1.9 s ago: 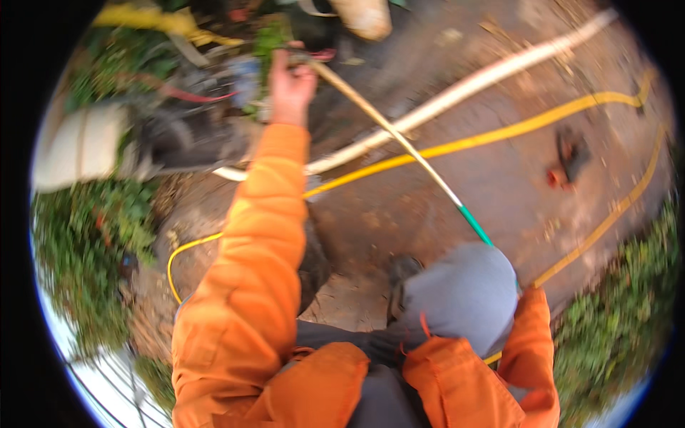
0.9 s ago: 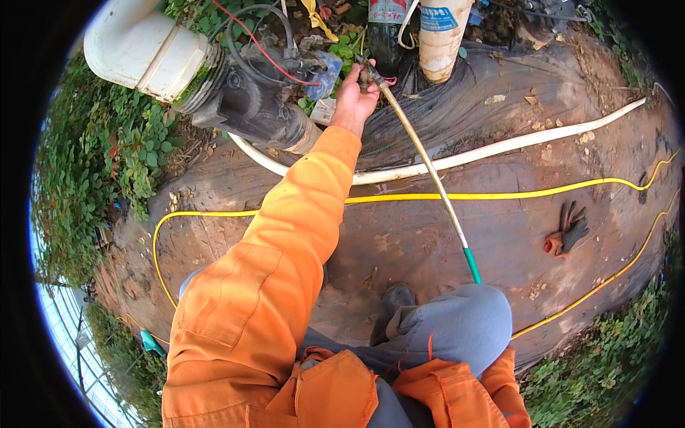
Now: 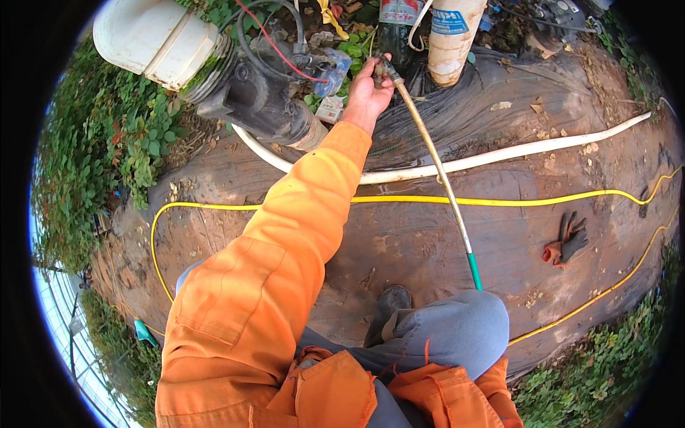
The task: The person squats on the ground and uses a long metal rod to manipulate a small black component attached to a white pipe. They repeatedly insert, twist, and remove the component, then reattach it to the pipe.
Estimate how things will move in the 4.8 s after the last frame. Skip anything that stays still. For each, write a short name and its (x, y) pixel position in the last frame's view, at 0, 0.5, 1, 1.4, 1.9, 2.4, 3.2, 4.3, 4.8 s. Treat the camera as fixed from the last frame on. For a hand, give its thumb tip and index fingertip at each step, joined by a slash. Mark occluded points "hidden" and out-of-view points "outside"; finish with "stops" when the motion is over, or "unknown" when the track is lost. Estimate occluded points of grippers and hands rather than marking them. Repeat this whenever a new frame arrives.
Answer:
metal spray wand with green handle: (439, 166) (440, 167) (436, 163) (442, 163) (441, 163) (441, 165) (433, 155) (469, 91) (450, 104)
small black nozzle insert: hidden hidden hidden hidden hidden hidden hidden (403, 33) (416, 47)
left hand: (368, 55)/(375, 57) (366, 55)/(373, 55) (366, 55)/(373, 56) (368, 55)/(377, 55) (369, 55)/(376, 56) (365, 56)/(375, 56) (352, 48)/(370, 50) (393, 34)/(403, 28) (413, 49)/(417, 38)
right hand: (493, 347)/(493, 345) (492, 347)/(491, 345) (492, 345)/(492, 343) (494, 343)/(492, 342) (496, 340)/(494, 339) (506, 332)/(504, 333) (394, 95)/(408, 96) (461, 109)/(476, 112) (442, 122)/(458, 124)

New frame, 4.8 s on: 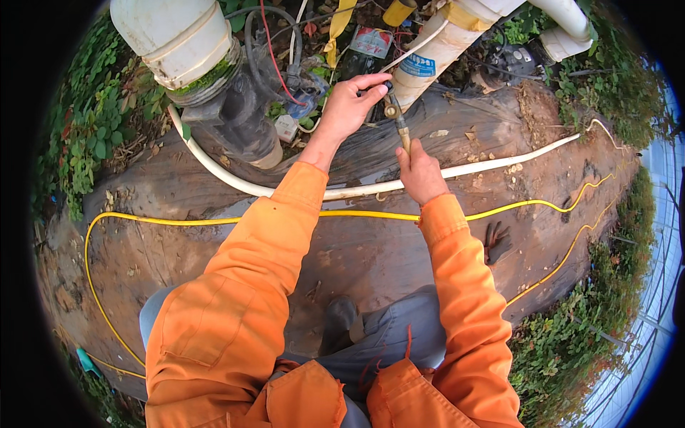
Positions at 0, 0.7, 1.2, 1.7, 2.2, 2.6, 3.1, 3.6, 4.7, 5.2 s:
metal spray wand with green handle: (405, 136) (398, 136) (397, 135) (398, 135) (395, 135) (393, 136) (395, 135) (392, 140) (374, 97) (394, 164)
small black nozzle insert: (387, 85) (383, 88) (375, 83) (380, 84) (376, 86) (377, 87) (380, 86) (376, 90) (371, 90) (368, 92)
left hand: (386, 86)/(390, 76) (374, 90)/(382, 81) (369, 86)/(376, 81) (374, 85)/(383, 79) (371, 80)/(382, 79) (372, 82)/(379, 80) (376, 87)/(378, 82) (374, 91)/(378, 85) (366, 92)/(371, 88) (363, 94)/(369, 89)
right hand: (397, 150)/(409, 153) (392, 152)/(404, 153) (391, 150)/(404, 153) (391, 150)/(404, 153) (388, 151)/(401, 154) (387, 151)/(400, 155) (389, 149)/(402, 153) (384, 153)/(394, 155) (371, 96)/(367, 113) (374, 95)/(365, 111)

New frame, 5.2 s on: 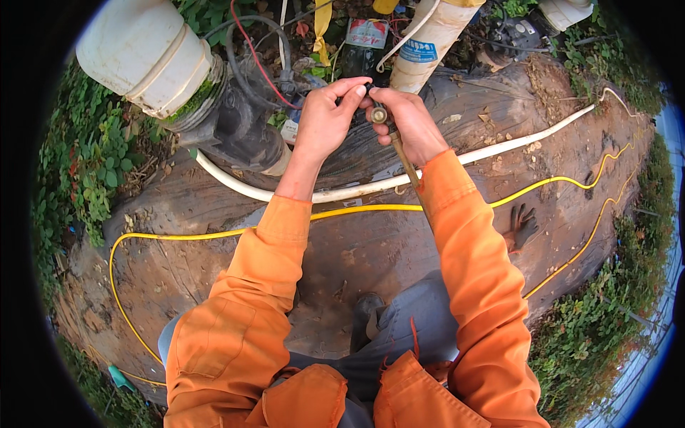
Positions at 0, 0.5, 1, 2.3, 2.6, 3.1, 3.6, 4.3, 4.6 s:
small black nozzle insert: (368, 87) (363, 87) (365, 86) (369, 83) (366, 84) (367, 84) (368, 84) (358, 87) (354, 89)
brass nozzle cap: hidden (334, 104) hidden hidden (347, 108) (347, 112) (349, 106) hidden hidden
left hand: (363, 89)/(368, 83) (360, 92)/(366, 80) (358, 94)/(367, 80) (365, 93)/(370, 77) (360, 91)/(367, 77) (356, 92)/(365, 76) (359, 89)/(368, 78) (339, 92)/(354, 80) (343, 90)/(357, 80)
right hand: (374, 89)/(367, 107) (369, 89)/(368, 108) (372, 88)/(371, 107) (376, 82)/(371, 107) (374, 82)/(369, 107) (373, 86)/(370, 105) (375, 83)/(369, 107) (358, 95)/(353, 111) (365, 91)/(363, 104)

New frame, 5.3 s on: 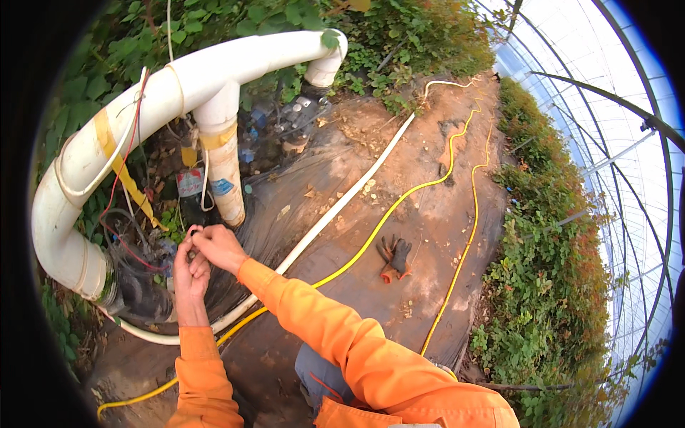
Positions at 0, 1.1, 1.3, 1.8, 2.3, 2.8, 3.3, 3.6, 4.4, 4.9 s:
metal spray wand with green handle: hidden (202, 235) (202, 235) (204, 236) (209, 238) (213, 239) (218, 241) (221, 239) (212, 246) (208, 247)
small black nozzle insert: (195, 232) hidden hidden hidden hidden hidden (201, 252) (199, 240) (197, 229) (198, 230)
brass nozzle cap: hidden (189, 254) (192, 255) (193, 256) (195, 259) (198, 262) (201, 264) (197, 251) hidden hidden
left hand: (190, 235)/(196, 223) (182, 232)/(196, 226) (184, 232)/(196, 227) (182, 231)/(196, 230) (185, 229)/(194, 242) (186, 230)/(192, 246) (194, 248)/(205, 231) (191, 236)/(198, 224) (190, 224)/(194, 217) (196, 232)/(198, 222)
right hand: (198, 231)/(201, 240) (189, 232)/(201, 232) (191, 235)/(202, 232) (192, 233)/(201, 235) (193, 235)/(205, 245) (193, 237)/(202, 247) (210, 211)/(212, 235) (213, 215)/(214, 231) (205, 227)/(206, 236) (204, 231)/(202, 232)

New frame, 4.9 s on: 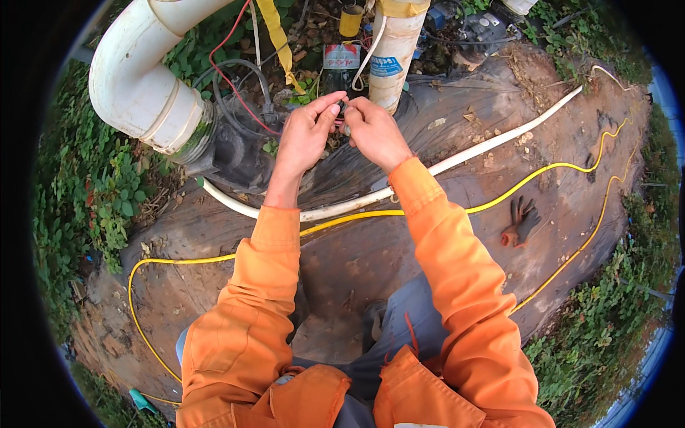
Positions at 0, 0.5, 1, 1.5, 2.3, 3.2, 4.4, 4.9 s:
metal spray wand with green handle: (347, 128) (337, 120) (337, 114) (336, 108) hidden (357, 123) (343, 122) (346, 125)
brass nozzle cap: hidden hidden hidden hidden hidden (327, 125) hidden (325, 100)
left hand: (340, 106)/(344, 97) (332, 112)/(335, 100) (334, 106)/(331, 102) (329, 110)/(335, 98) (311, 96)/(340, 98) (321, 114)/(330, 97) (333, 96)/(331, 90) (328, 109)/(328, 84)
right hand: (349, 108)/(345, 110) (343, 113)/(339, 114) (341, 110)/(340, 112) (338, 113)/(345, 113) (325, 105)/(334, 118) (361, 88)/(356, 106) (346, 105)/(348, 107) (348, 103)/(349, 105)

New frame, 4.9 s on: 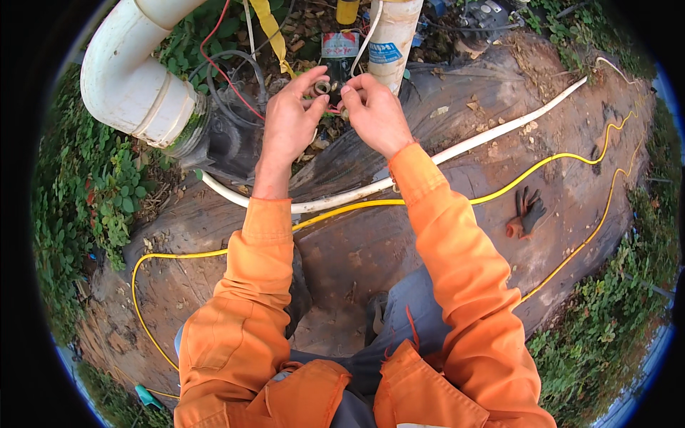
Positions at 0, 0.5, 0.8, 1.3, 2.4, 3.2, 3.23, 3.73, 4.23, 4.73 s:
metal spray wand with green handle: (345, 113) (338, 108) (337, 112) hidden hidden (340, 107) (339, 108) (347, 115) (364, 110) (363, 105)
brass nozzle cap: (322, 88) (326, 94) (329, 94) hidden (335, 101) hidden hidden hidden hidden hidden
left hand: (325, 97)/(325, 72) (326, 98)/(325, 81) (325, 87)/(329, 88) (327, 93)/(328, 95) (334, 96)/(330, 86) (336, 90)/(329, 90) (337, 90)/(328, 93) (340, 89)/(340, 97) (337, 88)/(343, 92) (341, 82)/(358, 92)
right hand: (346, 90)/(348, 93) (339, 93)/(343, 95) (338, 95)/(341, 97) (335, 101)/(337, 101) (343, 103)/(342, 97) (345, 106)/(346, 102) (345, 106)/(345, 102) (350, 111)/(355, 118) (352, 113)/(370, 115) (355, 106)/(364, 112)

